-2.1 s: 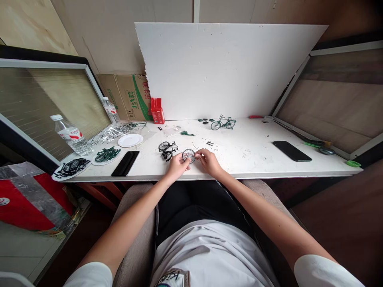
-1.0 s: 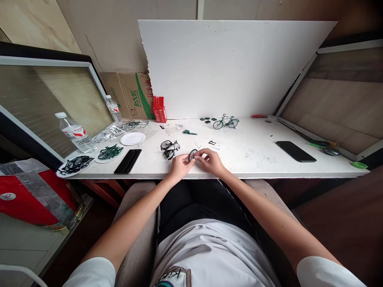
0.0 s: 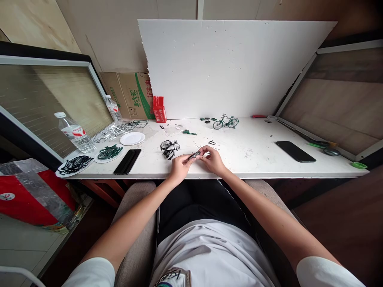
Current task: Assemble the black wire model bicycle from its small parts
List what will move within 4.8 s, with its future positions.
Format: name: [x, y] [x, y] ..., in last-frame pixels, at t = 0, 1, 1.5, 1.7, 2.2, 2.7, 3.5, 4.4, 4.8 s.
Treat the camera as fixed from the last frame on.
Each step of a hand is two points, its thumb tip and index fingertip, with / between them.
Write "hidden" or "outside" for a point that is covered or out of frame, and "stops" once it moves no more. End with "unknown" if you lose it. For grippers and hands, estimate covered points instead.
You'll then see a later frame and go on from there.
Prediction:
black model bicycle frame with front wheel: [169, 149] [169, 149] [169, 149] [169, 149] [169, 149] [169, 149] [174, 149] [183, 146] [184, 145]
left hand: [196, 158]/[197, 156] [193, 160]/[194, 158] [195, 158]/[194, 160] [196, 158]/[195, 157] [158, 151]/[169, 145] [162, 151]/[167, 150] [167, 153]/[170, 153] [179, 149]/[181, 148] [181, 141]/[182, 143]

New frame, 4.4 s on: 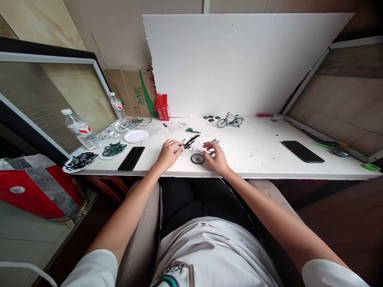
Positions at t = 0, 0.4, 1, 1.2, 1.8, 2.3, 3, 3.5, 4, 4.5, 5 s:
black model bicycle frame with front wheel: [187, 144] [189, 143] [192, 148] [194, 145] [195, 152] stops
left hand: [183, 147]/[185, 146] [185, 139]/[186, 141] [193, 146]/[192, 145] [196, 151]/[194, 143] [196, 155]/[197, 136] [195, 157]/[199, 140] [193, 158]/[199, 145] [193, 159]/[199, 147] [192, 159]/[198, 147] [192, 158]/[196, 150] [193, 158]/[192, 157]
right hand: [203, 152]/[204, 146] [200, 153]/[200, 150] [197, 155]/[198, 153] [203, 151]/[204, 145] [202, 154]/[195, 146] [199, 157]/[196, 155] [199, 158]/[196, 158] [196, 160]/[197, 160] [197, 160]/[196, 159] [202, 155]/[199, 158] [206, 154]/[201, 158]

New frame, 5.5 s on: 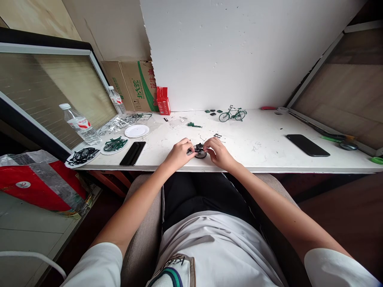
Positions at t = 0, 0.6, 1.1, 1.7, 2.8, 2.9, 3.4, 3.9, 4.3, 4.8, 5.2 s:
black model bicycle frame with front wheel: [198, 148] [198, 148] [198, 147] [198, 147] [198, 147] [198, 147] [197, 146] [202, 137] [194, 140] stops
left hand: [195, 153]/[194, 153] [195, 152]/[195, 152] [195, 152]/[195, 151] [195, 152]/[194, 152] [194, 151]/[194, 152] [194, 151]/[194, 153] [194, 150]/[196, 144] [203, 147]/[201, 150] [202, 146]/[203, 149] [197, 144]/[195, 146] [197, 145]/[195, 144]
right hand: [209, 149]/[205, 152] [209, 149]/[204, 152] [209, 148]/[201, 151] [208, 149]/[204, 150] [206, 150]/[206, 150] [205, 152]/[206, 150] [207, 149]/[205, 150] [212, 142]/[212, 145] [207, 148]/[207, 151] [206, 149]/[203, 149] [204, 151]/[201, 151]

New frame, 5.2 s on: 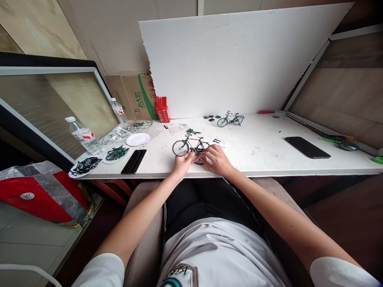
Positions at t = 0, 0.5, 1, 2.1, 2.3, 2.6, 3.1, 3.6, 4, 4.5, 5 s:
black model bicycle frame with front wheel: [191, 146] [180, 141] [181, 140] [184, 143] [185, 142] [187, 143] stops
small black spoked wheel: [199, 159] [198, 159] [199, 159] [198, 153] [198, 152] [198, 152] [198, 153] [198, 152] [200, 150] stops
left hand: [196, 151]/[194, 151] [185, 146]/[182, 147] [187, 146]/[183, 148] [189, 149]/[186, 148] [190, 150]/[186, 149] [191, 151]/[188, 149] [191, 151]/[190, 147] [191, 151]/[189, 148] [191, 150]/[190, 148] stops
right hand: [203, 157]/[200, 157] [196, 172]/[194, 160] [198, 159]/[195, 158] [199, 155]/[203, 154] [200, 155]/[203, 153] [200, 155]/[203, 152] [200, 155]/[201, 154] [200, 157]/[200, 152] [200, 154]/[202, 152] [202, 153]/[204, 152] [204, 151]/[204, 151]

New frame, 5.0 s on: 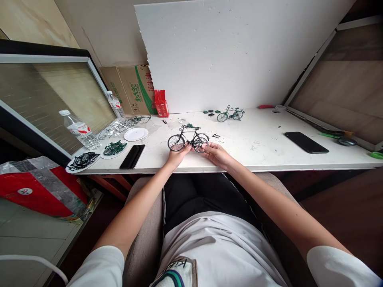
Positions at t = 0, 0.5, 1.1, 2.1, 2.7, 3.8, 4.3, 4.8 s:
right hand: [203, 146]/[204, 146] [204, 145]/[205, 145] [205, 143]/[203, 144] [208, 140]/[203, 141] stops

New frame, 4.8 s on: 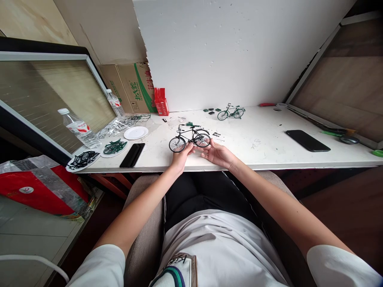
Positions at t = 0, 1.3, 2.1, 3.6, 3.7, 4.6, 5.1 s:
right hand: [209, 139]/[205, 141] [203, 142]/[203, 142] stops

